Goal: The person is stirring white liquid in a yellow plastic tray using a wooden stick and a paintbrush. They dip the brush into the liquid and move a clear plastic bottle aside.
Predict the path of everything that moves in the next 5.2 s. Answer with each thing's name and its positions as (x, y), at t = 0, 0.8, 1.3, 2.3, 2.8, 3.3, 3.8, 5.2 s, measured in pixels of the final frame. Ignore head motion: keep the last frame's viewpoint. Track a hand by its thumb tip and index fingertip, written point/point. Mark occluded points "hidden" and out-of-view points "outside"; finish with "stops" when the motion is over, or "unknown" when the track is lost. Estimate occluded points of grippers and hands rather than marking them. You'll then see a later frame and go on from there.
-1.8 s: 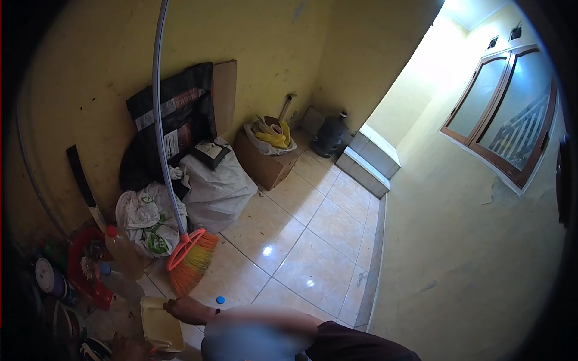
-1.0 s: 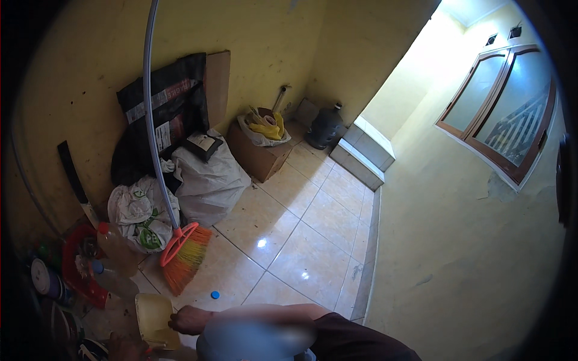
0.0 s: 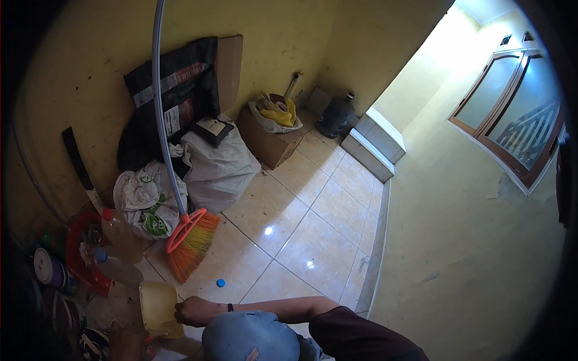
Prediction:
flat wooden stirring stick: (168, 319) (162, 309) (158, 302) (169, 301) (174, 305) (173, 301) (172, 309) (158, 301)
left hand: (146, 346)/(143, 339) (149, 346)/(147, 339) (150, 351)/(147, 341) (152, 346)/(152, 341) (153, 349)/(155, 340) (151, 344)/(152, 334) (151, 345)/(154, 340) (149, 345)/(150, 340)
right hand: (181, 319)/(184, 315) (185, 313)/(183, 310) (170, 305)/(173, 304) (183, 299)/(183, 298) (187, 303)/(184, 300) (187, 303)/(189, 301) (172, 301)/(174, 295) (167, 294)/(170, 292)

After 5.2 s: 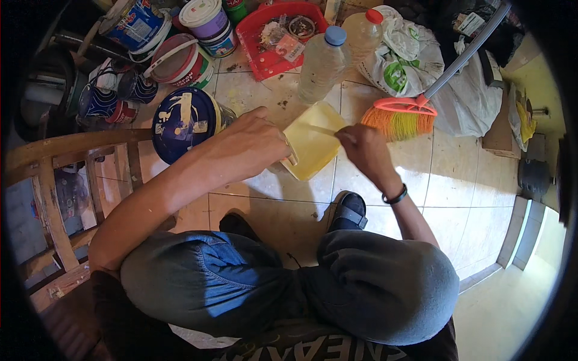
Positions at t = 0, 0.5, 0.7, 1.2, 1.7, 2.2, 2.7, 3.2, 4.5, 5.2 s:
flat wooden stirring stick: (321, 131) (332, 129) (308, 161) (316, 158) (314, 147) (320, 155) (331, 140) (324, 147) (309, 164) (330, 147)
small orange-handled paintbrush: (289, 155) (288, 154) (286, 154) (285, 157) (292, 147) (302, 155) (302, 152) (303, 147) (289, 128) (290, 128)
left hand: (265, 160)/(272, 156) (263, 162)/(274, 154) (261, 159)/(271, 153) (264, 161)/(272, 155) (266, 161)/(280, 154) (283, 166)/(293, 157) (281, 165)/(294, 155) (280, 158)/(293, 150) (283, 134)/(279, 123) (283, 135)/(280, 123)
right hand: (340, 136)/(342, 136) (347, 143)/(346, 140) (320, 176)/(320, 169) (331, 165)/(329, 160) (335, 158)/(335, 158) (336, 167)/(337, 167) (347, 153)/(347, 155) (342, 161)/(342, 162) (328, 185)/(323, 176) (342, 158)/(340, 152)

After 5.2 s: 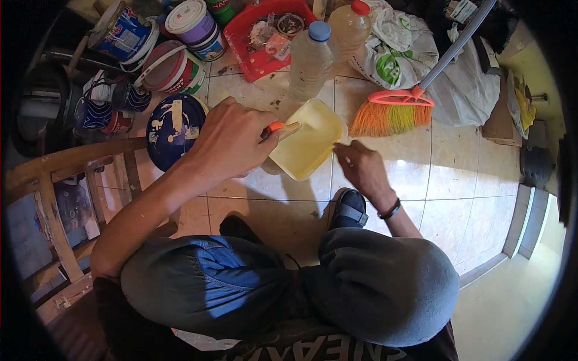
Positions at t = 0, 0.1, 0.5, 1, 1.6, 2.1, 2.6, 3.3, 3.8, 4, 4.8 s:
flat wooden stirring stick: (325, 145) (307, 157) (315, 149) (324, 119) (302, 142) (326, 128) (317, 156) (320, 136) (311, 158) (312, 164) (336, 135)
small orange-handled paintbrush: (282, 129) (281, 129) (284, 131) (282, 148) (281, 155) (284, 153) (283, 156) (283, 155) (286, 150) (291, 150) (293, 156)
left hand: (274, 136)/(271, 125) (273, 136)/(270, 125) (275, 138)/(272, 128) (262, 157)/(273, 145) (253, 164)/(261, 158) (262, 160)/(269, 158) (260, 160)/(267, 161) (260, 160)/(264, 160) (259, 152)/(270, 147) (263, 152)/(271, 146) (268, 152)/(268, 150)
right hand: (338, 156)/(336, 150) (324, 177)/(319, 166) (332, 168)/(327, 159) (338, 130)/(340, 129) (310, 152)/(311, 149) (346, 138)/(343, 134) (331, 168)/(328, 159) (332, 155)/(330, 148) (328, 161)/(326, 156) (325, 165)/(324, 161) (348, 130)/(350, 127)

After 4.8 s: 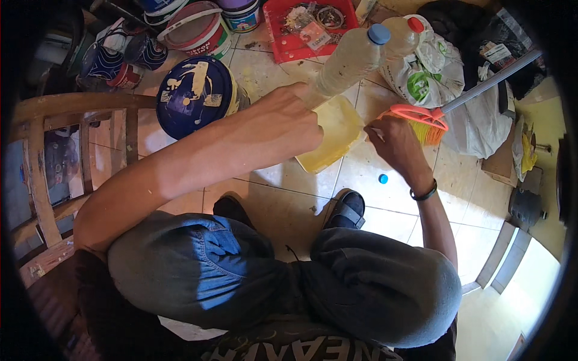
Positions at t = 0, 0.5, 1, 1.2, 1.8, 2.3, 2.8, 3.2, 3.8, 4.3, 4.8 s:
flat wooden stirring stick: (356, 135) (349, 143) (354, 125) (342, 153) (343, 145) (320, 142) (329, 115) (323, 138) (318, 158) (315, 156) (329, 152)
small orange-handled paintbrush: (317, 147) (317, 151) (312, 151) (310, 150) (313, 149) (313, 148) (313, 146) (308, 136) (327, 114) (330, 112) (332, 122)
left hand: (295, 137)/(295, 136) (293, 144)/(297, 143) (285, 143)/(292, 144) (284, 142)/(292, 143) (287, 141)/(299, 142) (287, 137)/(294, 133) (284, 145)/(295, 135) (277, 129)/(292, 116) (288, 107)/(296, 92) (298, 110)/(301, 94) (305, 116)/(307, 104)
right hand: (369, 133)/(371, 131) (365, 149)/(363, 146) (367, 139)/(371, 139) (355, 168)/(355, 165) (352, 154)/(358, 161) (330, 145)/(327, 140) (350, 115)/(349, 111) (337, 139)/(333, 134) (339, 174)/(331, 163) (335, 172)/(327, 163) (344, 151)/(342, 148)

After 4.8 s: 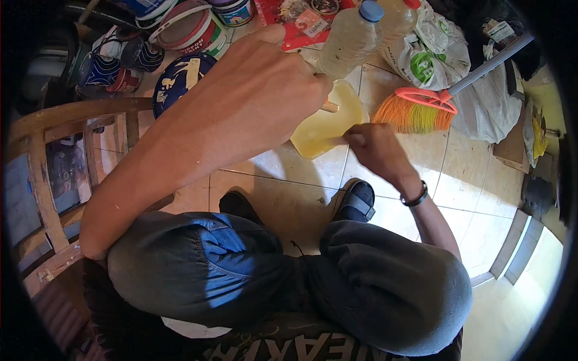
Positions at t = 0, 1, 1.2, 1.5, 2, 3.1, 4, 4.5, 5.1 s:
flat wooden stirring stick: (332, 141) (326, 152) (353, 132) (340, 144) (360, 103) (346, 94) (336, 104) (331, 109) (329, 126)
small orange-handled paintbrush: (329, 106) (322, 110) (322, 110) (323, 110) hidden (315, 132) (308, 141) (308, 135) (306, 132)
left hand: (299, 102)/(300, 90) (296, 103)/(302, 94) (293, 104)/(300, 94) (284, 106)/(303, 91) (292, 109)/(307, 100) (285, 133)/(293, 122) (280, 142)/(288, 133) (276, 139)/(286, 127) (276, 133)/(286, 124)
right hand: (348, 139)/(347, 136) (343, 153)/(340, 149) (372, 133)/(370, 130) (362, 143)/(359, 139) (376, 105)/(378, 102) (354, 99)/(358, 99) (313, 98)/(320, 97) (335, 118)/(339, 115) (339, 139)/(338, 125)

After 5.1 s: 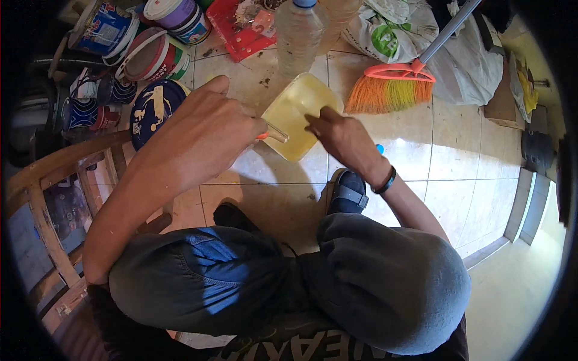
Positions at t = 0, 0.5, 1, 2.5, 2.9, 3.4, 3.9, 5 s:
flat wooden stirring stick: (301, 122) (305, 132) (320, 122) (298, 130) (305, 120) (316, 97) (294, 144) (320, 117)
left hand: (240, 141)/(250, 130) (243, 139)/(250, 129) (245, 144)/(251, 129) (244, 144)/(257, 131) (246, 149)/(256, 133) (241, 140)/(256, 135) (245, 134)/(257, 121) (250, 130)/(254, 117)
right hand: (314, 132)/(309, 120) (325, 153)/(320, 141) (339, 145)/(333, 132) (315, 156)/(312, 141) (317, 143)/(316, 130) (331, 110)/(339, 113) (316, 143)/(317, 140) (341, 127)/(337, 121)

